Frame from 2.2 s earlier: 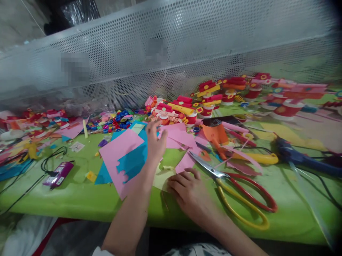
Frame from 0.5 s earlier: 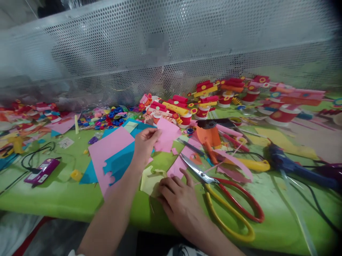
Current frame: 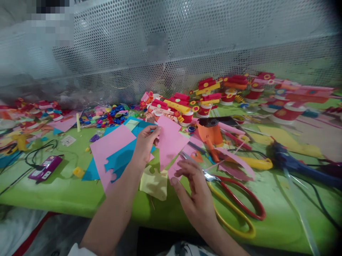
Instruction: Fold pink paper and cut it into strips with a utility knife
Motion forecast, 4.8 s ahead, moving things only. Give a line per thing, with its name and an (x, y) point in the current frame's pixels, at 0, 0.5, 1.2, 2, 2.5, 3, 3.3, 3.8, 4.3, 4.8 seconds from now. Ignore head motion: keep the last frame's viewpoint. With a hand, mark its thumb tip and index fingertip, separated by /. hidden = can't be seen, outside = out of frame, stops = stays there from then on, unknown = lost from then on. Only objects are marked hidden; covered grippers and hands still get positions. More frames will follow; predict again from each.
large pink paper sheet: (110, 149) (110, 149) (110, 149) (110, 149) (110, 149) (110, 149) (114, 155) (107, 163) (101, 161) (118, 154)
small notched pink paper scrap: (170, 141) (188, 156) (182, 154) (186, 160) (189, 166) (186, 165) (192, 163) (175, 162) (176, 159) (181, 157)
notched blue paper piece: (120, 159) (120, 159) (120, 159) (120, 159) (120, 159) (120, 159) (120, 159) (133, 147) (131, 146) (143, 137)
pale yellow paper scrap: (154, 182) (154, 182) (154, 182) (154, 182) (154, 182) (154, 182) (154, 182) (154, 182) (151, 168) (152, 166)
left hand: (165, 128)/(161, 130) (176, 166)/(179, 163) (92, 115)/(79, 110) (130, 160)/(125, 151) (132, 158)/(128, 151) (122, 181)/(119, 171) (125, 180)/(122, 175) (129, 180)/(130, 175) (122, 169)/(124, 170) (126, 164)/(120, 154)
right hand: (177, 178)/(178, 163) (188, 171)/(207, 148) (176, 173)/(188, 149) unknown

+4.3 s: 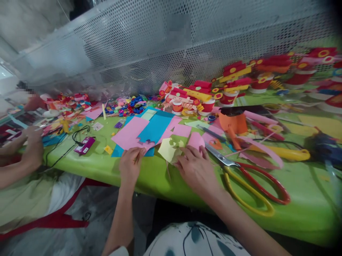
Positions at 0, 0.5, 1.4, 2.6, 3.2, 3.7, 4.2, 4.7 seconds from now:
large pink paper sheet: (134, 134) (149, 127) (174, 147) (189, 152) (143, 131) (135, 130) (187, 131) (236, 137)
small notched pink paper scrap: (196, 141) (200, 140) (239, 145) stops
notched blue paper piece: (154, 128) (166, 119) (176, 129) (192, 120) (187, 118) (169, 131) stops
red and yellow handled scissors: (240, 176) (240, 176) (240, 176) (240, 176) (241, 174) (260, 175) (269, 174) (273, 174)
left hand: (145, 149)/(145, 151) (149, 143)/(143, 135) (158, 153)/(159, 151) (157, 169)/(163, 152) (129, 148)/(122, 143) (120, 147)/(109, 137) (154, 148)/(151, 147) (170, 159)/(172, 157)
right hand: (178, 160)/(177, 160) (179, 159)/(179, 155) (191, 155)/(187, 149) (205, 176)/(194, 173) (238, 179)/(239, 169) (260, 183)/(258, 178) (274, 182)/(273, 183) (274, 181)/(275, 176)

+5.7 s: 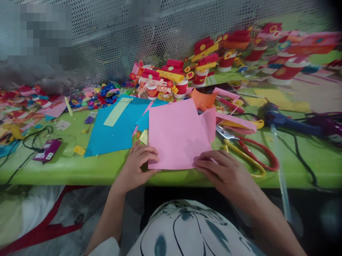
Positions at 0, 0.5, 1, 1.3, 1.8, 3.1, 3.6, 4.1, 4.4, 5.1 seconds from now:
large pink paper sheet: (177, 135) (178, 133) (176, 132) (178, 133) (181, 130) (183, 130) (178, 131) stops
left hand: (160, 166)/(160, 162) (157, 161)/(154, 166) (158, 161)/(152, 164) (160, 161)/(152, 164) (144, 147)/(143, 146) (138, 132)/(134, 127) (156, 158)/(155, 163) (156, 158)/(152, 164) (156, 159)/(151, 164) (158, 158)/(148, 159)
right hand: (200, 165)/(194, 163) (202, 160)/(201, 162) (202, 158)/(203, 160) (200, 161)/(200, 157) (200, 159)/(198, 157) (202, 160)/(200, 157) (202, 158)/(201, 159) (202, 158)/(205, 159) (201, 159)/(205, 159) (200, 161)/(204, 158)

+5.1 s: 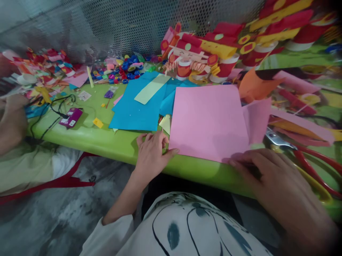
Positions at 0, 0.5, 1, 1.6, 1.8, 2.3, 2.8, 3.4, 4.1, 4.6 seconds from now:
left hand: (176, 148)/(165, 146) (170, 148)/(176, 151) (189, 168)/(193, 158) (213, 192)/(220, 157) (214, 194)/(223, 158) (214, 195)/(220, 158) (208, 190)/(212, 156) (189, 178)/(179, 149) (187, 170)/(170, 150) (172, 149)/(186, 136)
right hand: (233, 163)/(234, 160) (235, 161)/(237, 159) (238, 161)/(223, 157) (242, 179)/(226, 165) (247, 180)/(233, 165) (268, 186)/(257, 168) (226, 171)/(221, 158) (226, 172)/(223, 161) (228, 172)/(224, 160) (225, 167)/(223, 159)

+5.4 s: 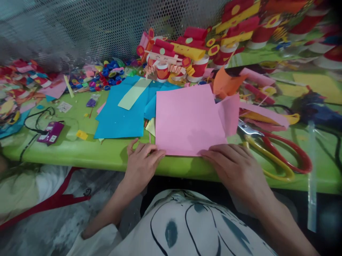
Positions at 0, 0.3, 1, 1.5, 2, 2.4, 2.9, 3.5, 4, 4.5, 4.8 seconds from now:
left hand: (162, 153)/(165, 153) (157, 149)/(161, 146) (157, 149)/(156, 140) (155, 150)/(159, 142) (171, 161)/(174, 157) (200, 181)/(195, 149) (199, 187)/(202, 149) (195, 183)/(202, 151) (195, 183)/(200, 151) (195, 180)/(200, 151) (197, 179)/(193, 147)
right hand: (209, 155)/(201, 153) (206, 149)/(204, 150) (204, 150)/(206, 149) (206, 150)/(207, 150) (205, 147)/(206, 150) (206, 148)/(209, 145) (222, 152)/(230, 137) (221, 149)/(226, 145) (236, 150)/(236, 140) (217, 163)/(209, 153) (209, 163)/(205, 152)

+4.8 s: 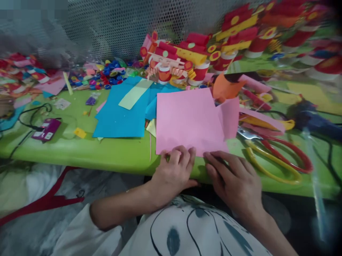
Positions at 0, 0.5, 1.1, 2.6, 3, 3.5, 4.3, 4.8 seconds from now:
large pink paper sheet: (188, 122) (188, 122) (189, 121) (188, 126) (187, 127) (187, 125) (186, 127) (186, 129)
left hand: (196, 181)/(193, 148) (178, 177)/(170, 150) (156, 162)/(146, 144) (144, 156)/(152, 159) (145, 155)/(151, 159) (150, 151)/(149, 156) (172, 164)/(179, 160) (164, 164)/(165, 160)
right hand: (209, 165)/(205, 154) (209, 165)/(207, 154) (208, 165)/(206, 152) (208, 169)/(207, 158) (208, 170)/(205, 159) (213, 162)/(213, 155) (213, 164)/(208, 161) (216, 165)/(211, 164)

